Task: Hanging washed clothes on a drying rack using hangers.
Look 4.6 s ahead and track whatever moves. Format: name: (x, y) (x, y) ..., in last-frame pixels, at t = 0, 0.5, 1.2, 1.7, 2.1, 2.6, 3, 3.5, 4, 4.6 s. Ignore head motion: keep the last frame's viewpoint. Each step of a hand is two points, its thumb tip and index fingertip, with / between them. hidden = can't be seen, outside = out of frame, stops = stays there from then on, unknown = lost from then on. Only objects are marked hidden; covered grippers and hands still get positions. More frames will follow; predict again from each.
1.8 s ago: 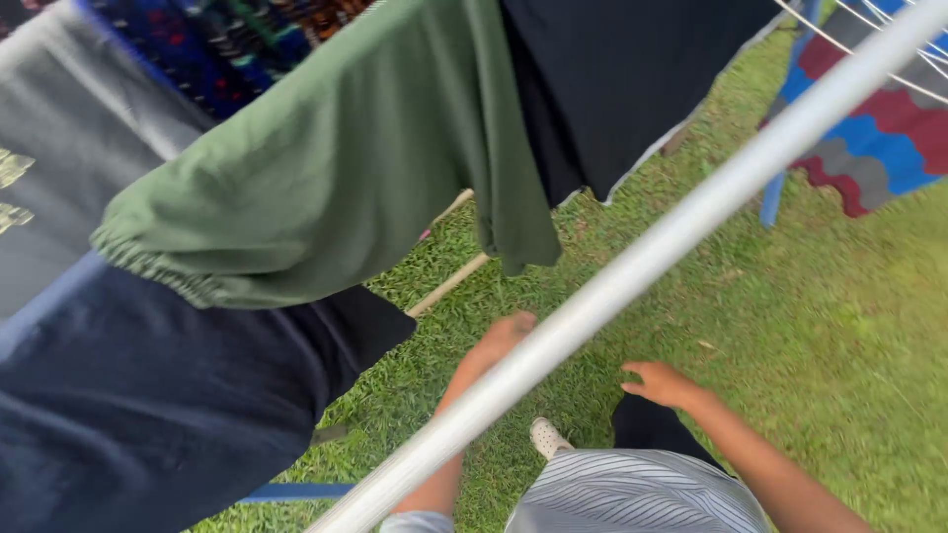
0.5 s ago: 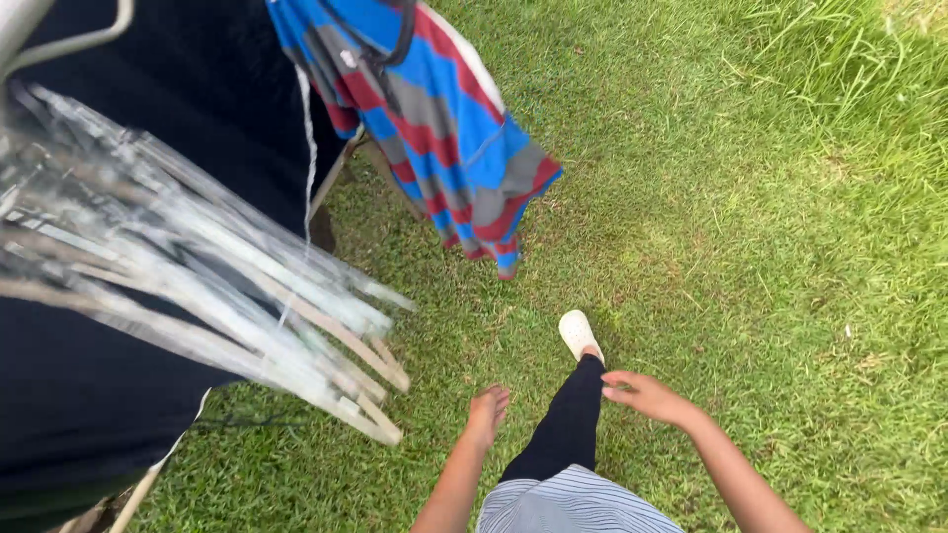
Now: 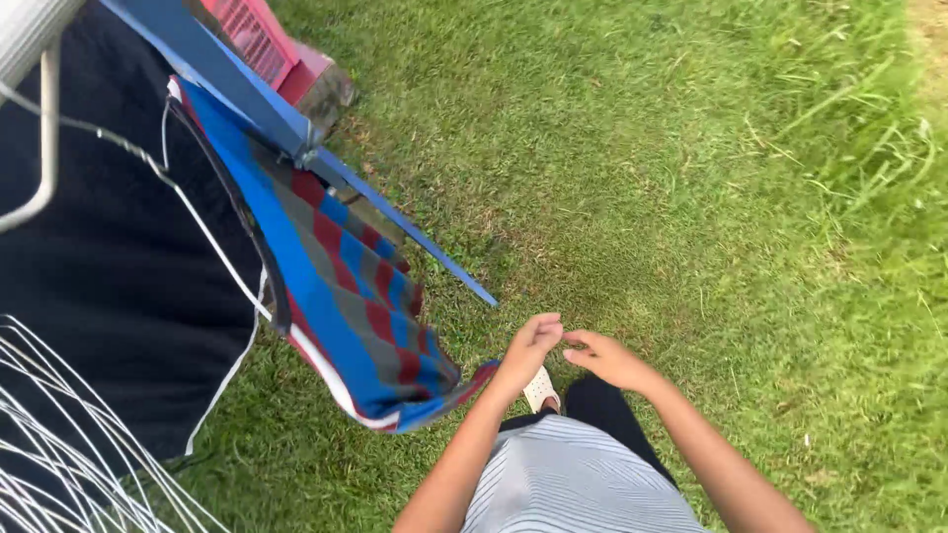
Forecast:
black trousers with grey pockets: hidden hidden (249, 24) (249, 24) (249, 24) (249, 24) (249, 24) (245, 34) outside outside
left hand: (560, 337)/(559, 320) (489, 211)/(486, 211) (448, 150)/(451, 151) (374, 72)/(376, 81) (349, 98)/(353, 108) (322, 131)/(327, 140) (311, 139)/(314, 144) (305, 118)/(306, 130) (299, 91)/(297, 116) (374, 103)/(360, 130)
right hand: (567, 359)/(564, 342) (559, 227)/(554, 226) (506, 102)/(503, 114) (462, 55)/(464, 65) (383, 45)/(383, 54) (325, 92)/(321, 91) (381, 145)/(347, 138) (358, 144)/(363, 148) (272, 59)/(259, 55) (318, 113)/(304, 141)

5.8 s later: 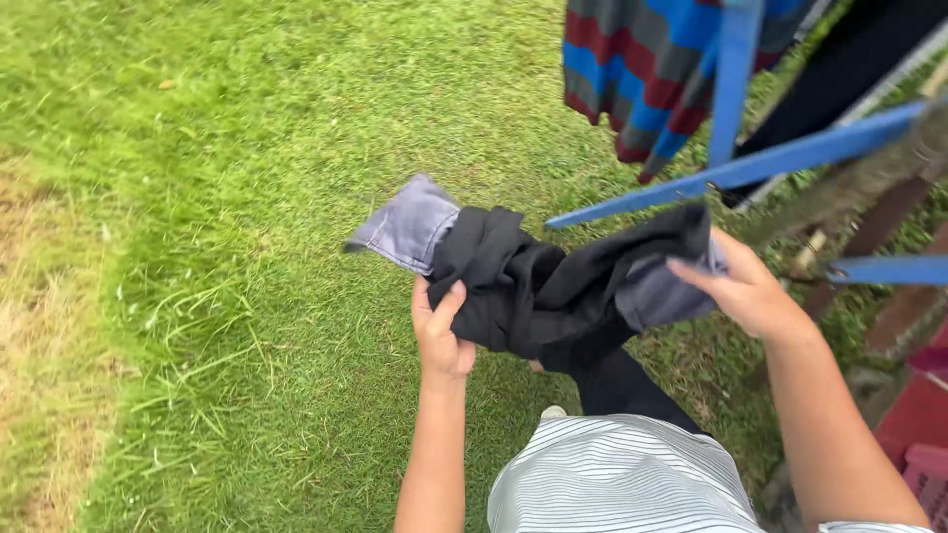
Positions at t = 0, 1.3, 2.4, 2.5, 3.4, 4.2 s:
black trousers with grey pockets: (541, 289) outside outside outside outside outside
left hand: (465, 290)/(450, 259) outside outside outside outside outside
right hand: (679, 273)/(659, 239) outside outside outside outside outside

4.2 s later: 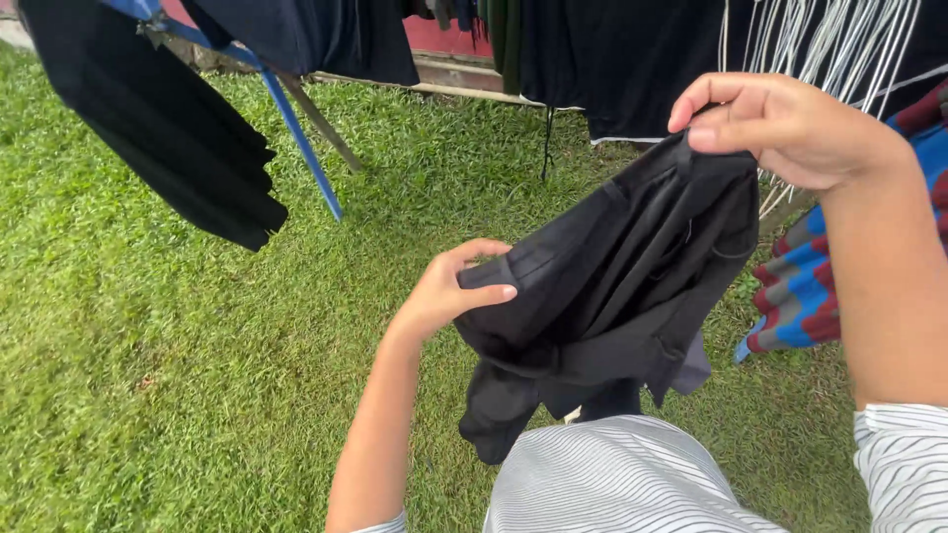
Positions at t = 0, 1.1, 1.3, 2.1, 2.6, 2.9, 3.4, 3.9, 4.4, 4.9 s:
black trousers with grey pockets: (615, 289) (468, 244) (449, 251) (429, 253) (335, 274) (306, 284) (279, 266) (287, 268) (303, 275) (297, 273)
bunch of wire hangers: (822, 52) (822, 52) (822, 52) (468, 12) (440, 32) (428, 50) stops
left hand: (501, 291)/(496, 259) (418, 186)/(419, 175) (402, 197)/(401, 187) (341, 207)/(341, 200) (276, 230)/(274, 227) (277, 225)/(273, 221) (248, 217)/(246, 213) (258, 205)/(256, 199) (274, 206)/(273, 203) (270, 208)/(270, 202)
right hand: (704, 141)/(679, 130) (740, 121)/(797, 55) (821, 12)/outside (487, 10)/outside (447, 6)/outside outside (482, 17)/(501, 4) outside outside (500, 2)/outside

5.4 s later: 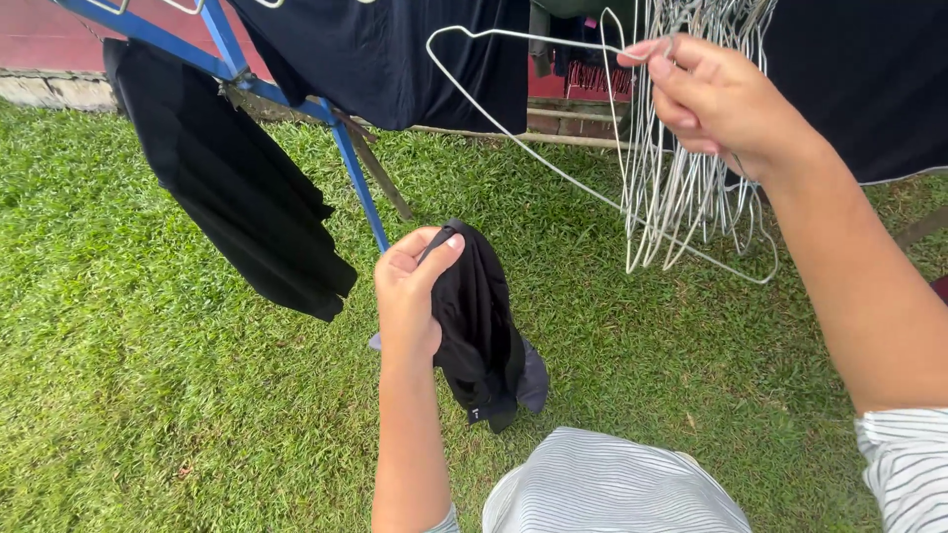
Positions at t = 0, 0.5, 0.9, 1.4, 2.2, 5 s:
black trousers with grey pockets: (481, 326) (490, 318) (486, 320) (452, 325) (492, 327) (490, 329)
white wire hanger: (607, 133) (635, 190) (577, 101) (544, 31) stops
left hand: (454, 246)/(455, 245) (465, 239)/(464, 238) (464, 245)/(460, 247) (423, 258)/(424, 250) (455, 253)/(456, 247) (472, 252)/(461, 256)
right hand: (655, 63)/(626, 60) (750, 139)/(708, 142) outside/(615, 23) (626, 4)/(627, 21) (698, 49)/(697, 79) unknown

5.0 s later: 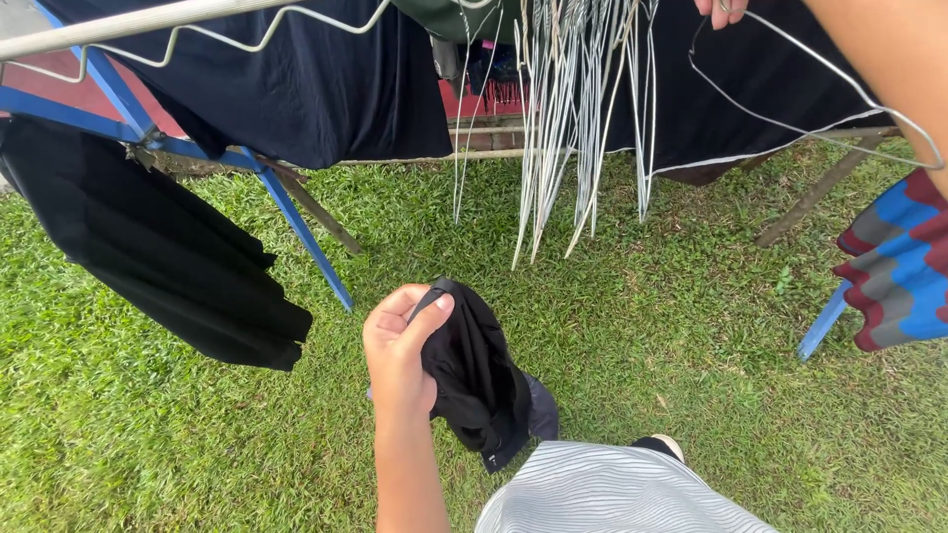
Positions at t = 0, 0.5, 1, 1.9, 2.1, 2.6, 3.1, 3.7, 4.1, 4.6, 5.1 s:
black trousers with grey pockets: (481, 373) (507, 374) (596, 266) (553, 231) (554, 255) (515, 297) (569, 307) (661, 322) (812, 244) outside (946, 169)
bunch of wire hangers: (575, 111) (575, 111) (575, 111) (537, 98) (523, 109) (519, 120) stops
white wire hanger: hidden hidden (824, 111) (750, 142) (735, 145) (855, 191) (821, 312) (843, 332) outside outside outside
left hand: (450, 300)/(440, 306) (526, 306)/(513, 308) (648, 6)/outside outside/(554, 17) (561, 15)/(551, 32) (523, 194)/(510, 185) (554, 247)/(566, 213) (686, 245)/(710, 214) (866, 141)/(878, 122) outside outside

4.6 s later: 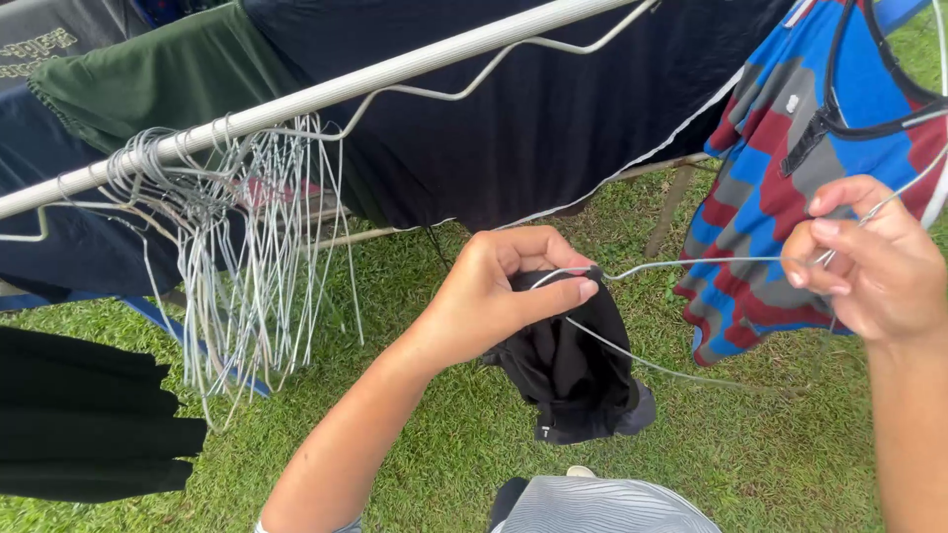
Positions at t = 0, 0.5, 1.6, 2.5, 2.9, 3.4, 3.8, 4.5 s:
black trousers with grey pockets: (570, 363) (552, 309) (589, 380) (540, 342) (565, 340) (598, 345) (632, 316) (714, 228)
white wire hanger: (726, 303) (614, 167) (737, 273) (563, 251) (580, 263) (618, 272) (709, 215) (778, 122)
left hand: (583, 295)/(581, 285) (537, 198)/(548, 197) (537, 359)/(557, 334) (371, 280)/(384, 269) (385, 276)/(396, 264) (420, 290)/(434, 278) (496, 209)/(497, 199) (639, 102)/(632, 67)
right hand: (828, 229)/(824, 208) (707, 375)/(680, 355) (670, 316)/(660, 315) (879, 322)/(832, 329) (877, 335)/(849, 330) (860, 326)/(886, 323) (936, 275)/outside (924, 191)/(931, 190)

